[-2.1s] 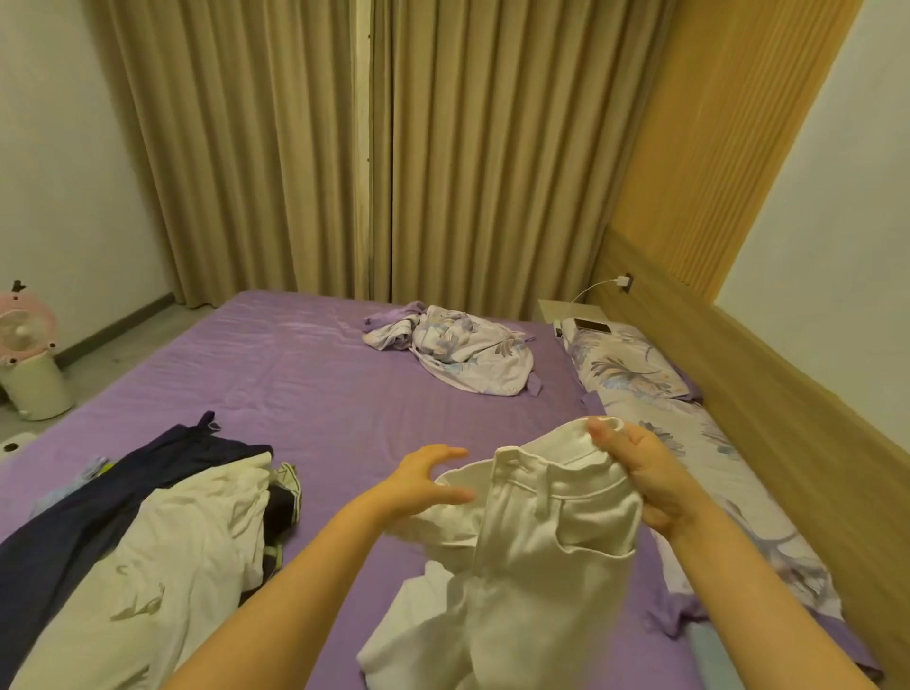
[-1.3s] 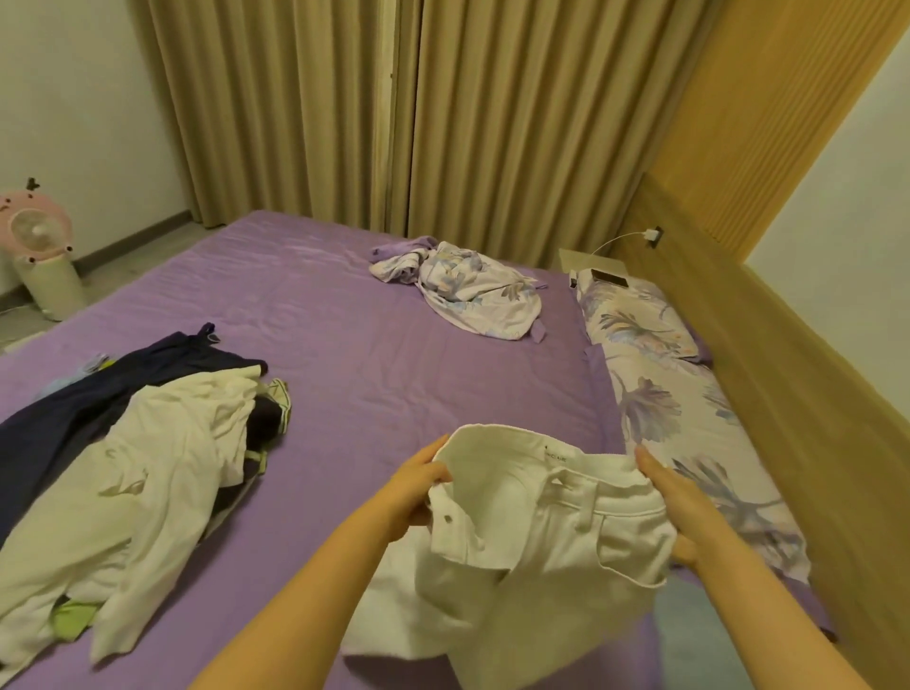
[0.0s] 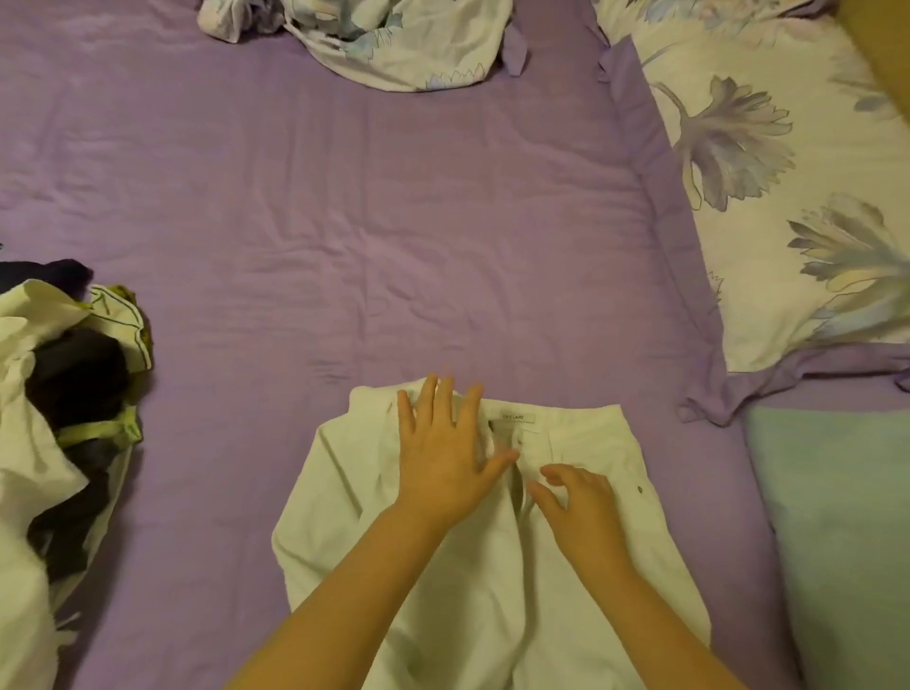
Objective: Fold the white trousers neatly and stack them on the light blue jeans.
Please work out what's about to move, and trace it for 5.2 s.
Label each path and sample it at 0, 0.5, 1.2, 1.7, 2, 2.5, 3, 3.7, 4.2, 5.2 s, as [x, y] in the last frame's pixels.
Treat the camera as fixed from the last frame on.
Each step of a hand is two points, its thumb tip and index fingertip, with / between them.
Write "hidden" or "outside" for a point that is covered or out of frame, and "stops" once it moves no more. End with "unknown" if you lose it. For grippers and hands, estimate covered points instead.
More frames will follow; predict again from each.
white trousers: [505, 562] [493, 564] [482, 556] [491, 562] [485, 559] [486, 558] [480, 545] [475, 527] [485, 551] hidden
left hand: [512, 439]/[474, 376] [464, 501]/[454, 429] [397, 466]/[393, 414] [507, 505]/[500, 515] [486, 504]/[487, 516] [492, 475]/[495, 483] [486, 407]/[488, 420] [491, 407]/[470, 397] [500, 418]/[494, 419] unknown
right hand: [530, 479]/[539, 465] [533, 496]/[537, 497] [547, 490]/[545, 461] [514, 513]/[518, 489] [501, 522]/[499, 504] [491, 507]/[522, 510] [492, 503]/[525, 508] [501, 406]/[507, 391] [500, 428]/[496, 428] unknown

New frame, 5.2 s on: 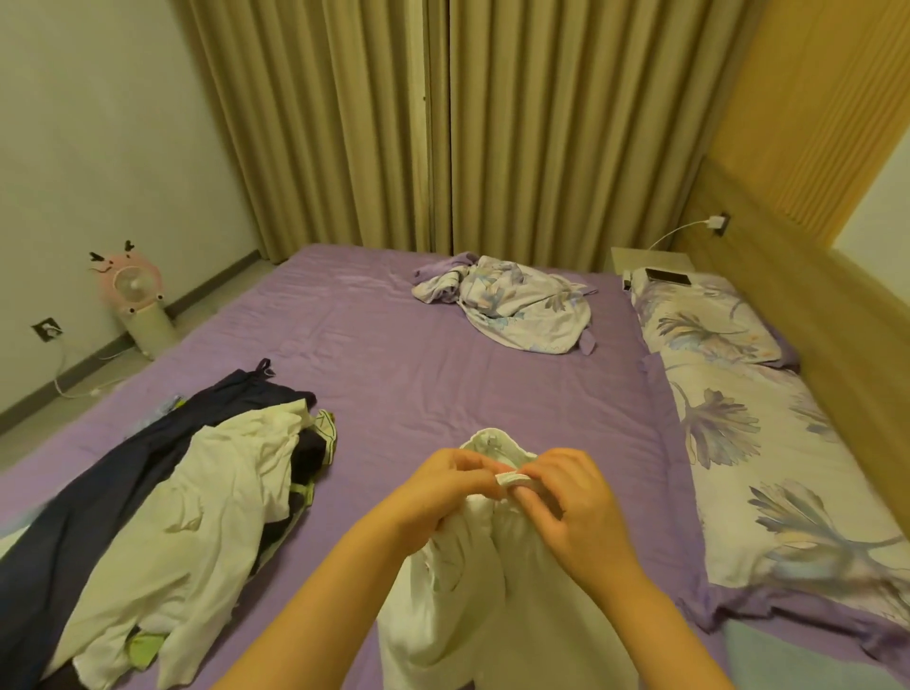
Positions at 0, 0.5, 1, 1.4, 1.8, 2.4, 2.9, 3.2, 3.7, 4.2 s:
white trousers: [500, 598] [460, 583] [429, 575] [419, 564] [421, 550] [427, 529] [454, 516] [458, 500] [460, 439] [451, 301]
left hand: [505, 493]/[524, 483] [472, 486]/[477, 423] [414, 472]/[435, 411] [394, 449]/[408, 410] [397, 432]/[418, 395] [397, 448]/[391, 444] [374, 414]/[372, 402] [391, 363]/[399, 355] [388, 306]/[385, 297] [336, 28]/[322, 52]
right hand: [514, 485]/[515, 481] [459, 458]/[466, 467] [462, 487]/[508, 488] [503, 442]/[528, 461] [500, 416]/[525, 438] [481, 413]/[494, 387] [558, 435]/[580, 449] [604, 404]/[629, 406] [640, 326]/[639, 321] [622, 45]/[689, 37]

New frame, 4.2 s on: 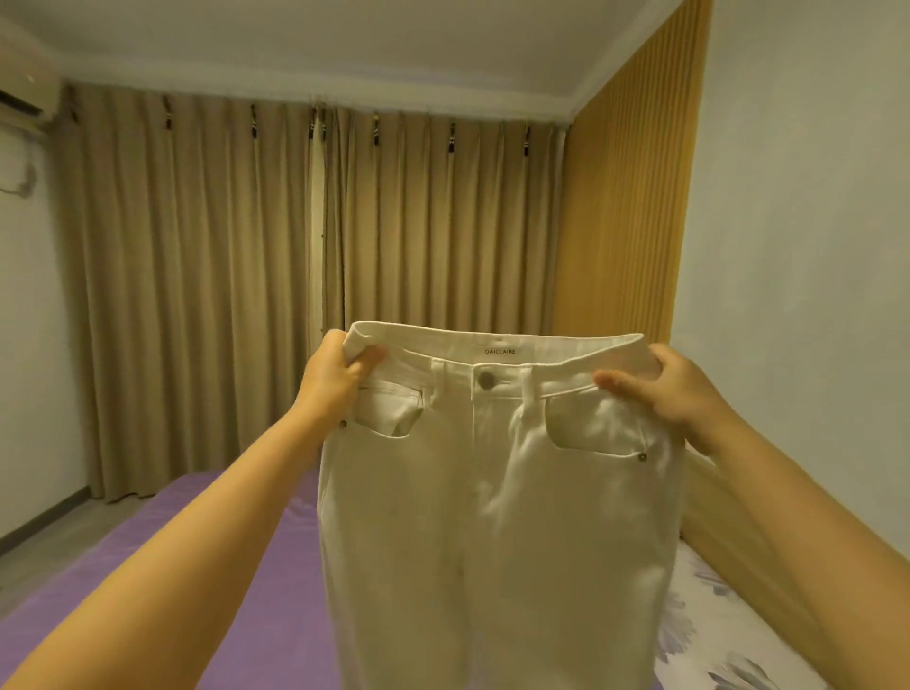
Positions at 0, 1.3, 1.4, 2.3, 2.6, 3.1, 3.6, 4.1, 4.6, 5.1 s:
white trousers: [495, 541] [505, 523] [501, 536] [512, 615] [514, 596] [509, 587] [486, 574] [462, 560] [449, 574] [501, 541]
left hand: [380, 343]/[362, 354] [397, 378]/[400, 385] [394, 372]/[402, 384] [516, 422]/[515, 442] [495, 410]/[506, 425] [474, 401]/[495, 415] [456, 378]/[467, 391] [483, 336]/[486, 354] [490, 372]/[461, 384] [469, 333]/[456, 348]
right hand: [592, 374]/[612, 364] [620, 359]/[607, 346] [614, 385]/[605, 364] [512, 505]/[504, 504] [513, 477]/[534, 470] [494, 473]/[512, 456] [504, 476]/[510, 476] [471, 507]/[463, 451] [443, 508]/[454, 492] [527, 463]/[517, 411]

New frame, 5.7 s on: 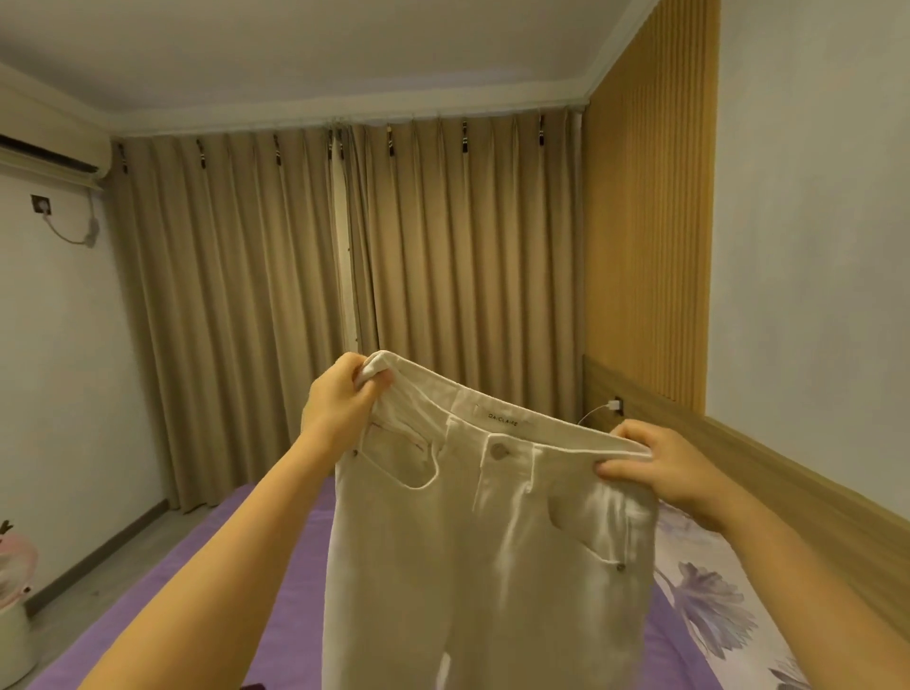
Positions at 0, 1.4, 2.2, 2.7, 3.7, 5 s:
white trousers: [486, 562] [551, 516] [591, 499] [590, 520] outside outside
left hand: [385, 371]/[374, 387] [486, 341]/[490, 324] [457, 232]/[465, 231] [437, 250]/[447, 251] [256, 616]/[261, 645] outside
right hand: [594, 468]/[603, 460] [590, 499]/[591, 453] [639, 526]/[651, 516] [647, 486]/[636, 484] [560, 571]/[587, 571] outside

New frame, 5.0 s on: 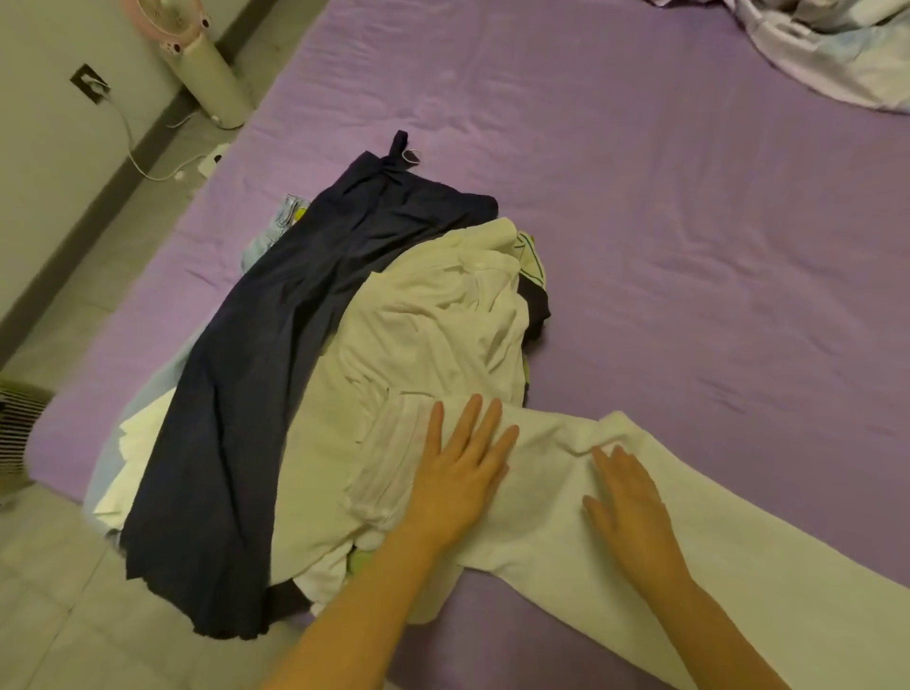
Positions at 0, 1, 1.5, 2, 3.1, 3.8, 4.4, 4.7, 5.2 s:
white trousers: [611, 548] [632, 545] [713, 574] [694, 565] [806, 577] [876, 685] [827, 650] [853, 669] [800, 575]
left hand: [496, 459]/[505, 425] [710, 569]/[721, 523] [897, 590]/[897, 570] [852, 655]/[830, 662] outside outside outside outside outside
right hand: [584, 492]/[601, 444] [902, 622]/[879, 602] outside outside outside outside outside outside outside

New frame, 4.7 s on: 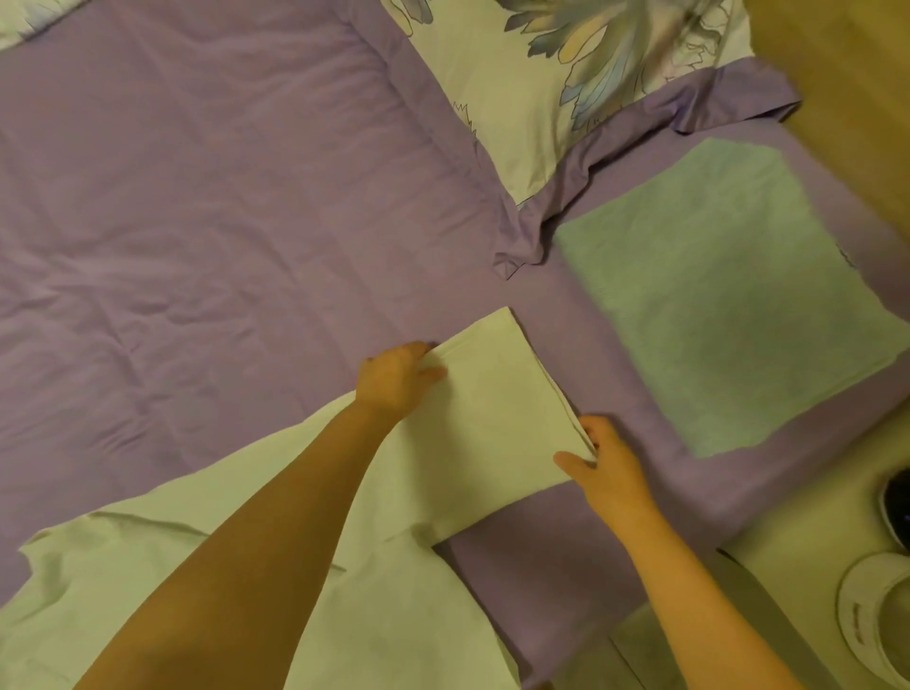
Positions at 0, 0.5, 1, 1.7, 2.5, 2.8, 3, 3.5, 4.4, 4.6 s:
white trousers: [348, 548] [245, 540] [193, 603] [316, 519] [219, 578] [200, 594] [168, 617] [197, 594] [192, 601] [193, 602]
left hand: [439, 361]/[429, 342] [420, 418]/[411, 427] [394, 586]/[391, 575] [373, 379]/[372, 386] [403, 608]/[368, 582] [341, 573]/[339, 567] [298, 538]/[296, 543] [357, 609]/[348, 575] [330, 596]/[344, 566] [355, 590]/[361, 551]
right hand: [557, 451]/[566, 434] [529, 473]/[521, 456] [426, 583]/[436, 562] [530, 389]/[547, 375] [567, 440]/[581, 383] [480, 524]/[466, 500] [444, 530]/[435, 503] [449, 559]/[437, 547] [453, 511]/[436, 496] [501, 511]/[484, 495]

